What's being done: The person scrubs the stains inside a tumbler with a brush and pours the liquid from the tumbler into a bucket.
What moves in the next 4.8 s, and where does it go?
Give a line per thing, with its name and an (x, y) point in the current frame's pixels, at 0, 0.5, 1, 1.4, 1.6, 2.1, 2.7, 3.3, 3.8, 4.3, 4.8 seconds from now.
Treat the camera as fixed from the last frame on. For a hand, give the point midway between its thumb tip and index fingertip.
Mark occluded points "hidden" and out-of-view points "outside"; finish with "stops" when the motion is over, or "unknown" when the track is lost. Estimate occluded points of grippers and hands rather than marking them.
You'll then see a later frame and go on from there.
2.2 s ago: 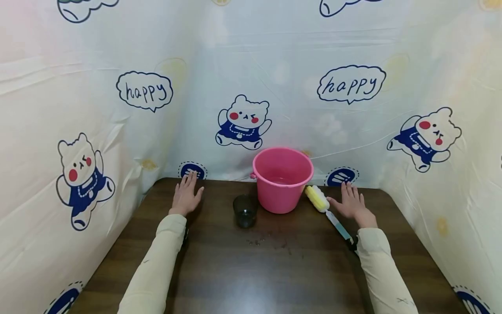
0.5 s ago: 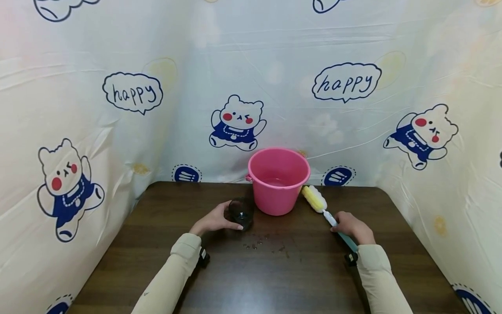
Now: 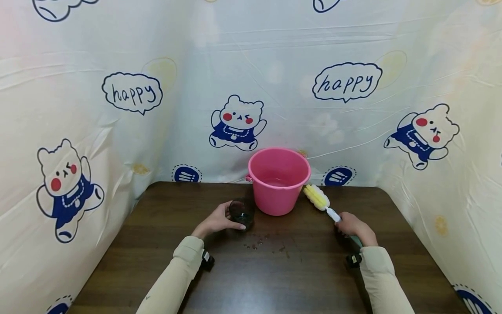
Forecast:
dark translucent tumbler: (241, 215) (243, 216) (249, 221) (257, 223) (260, 222) (264, 219) (264, 219) (267, 221) (269, 223) (273, 226) (268, 225)
yellow and white sponge brush with teal handle: (334, 215) (341, 214) (336, 222) (328, 222) (322, 222) (310, 223) (306, 223) (304, 224) (302, 227) (305, 228) (302, 231)
left hand: (237, 216) (238, 215) (243, 219) (251, 223) (256, 222) (260, 221) (262, 221) (264, 223) (268, 225) stops
right hand: (330, 226) (338, 223) (334, 230) (325, 230) (320, 230) (307, 230) (302, 229) (299, 229) (296, 232) (300, 234) (298, 238)

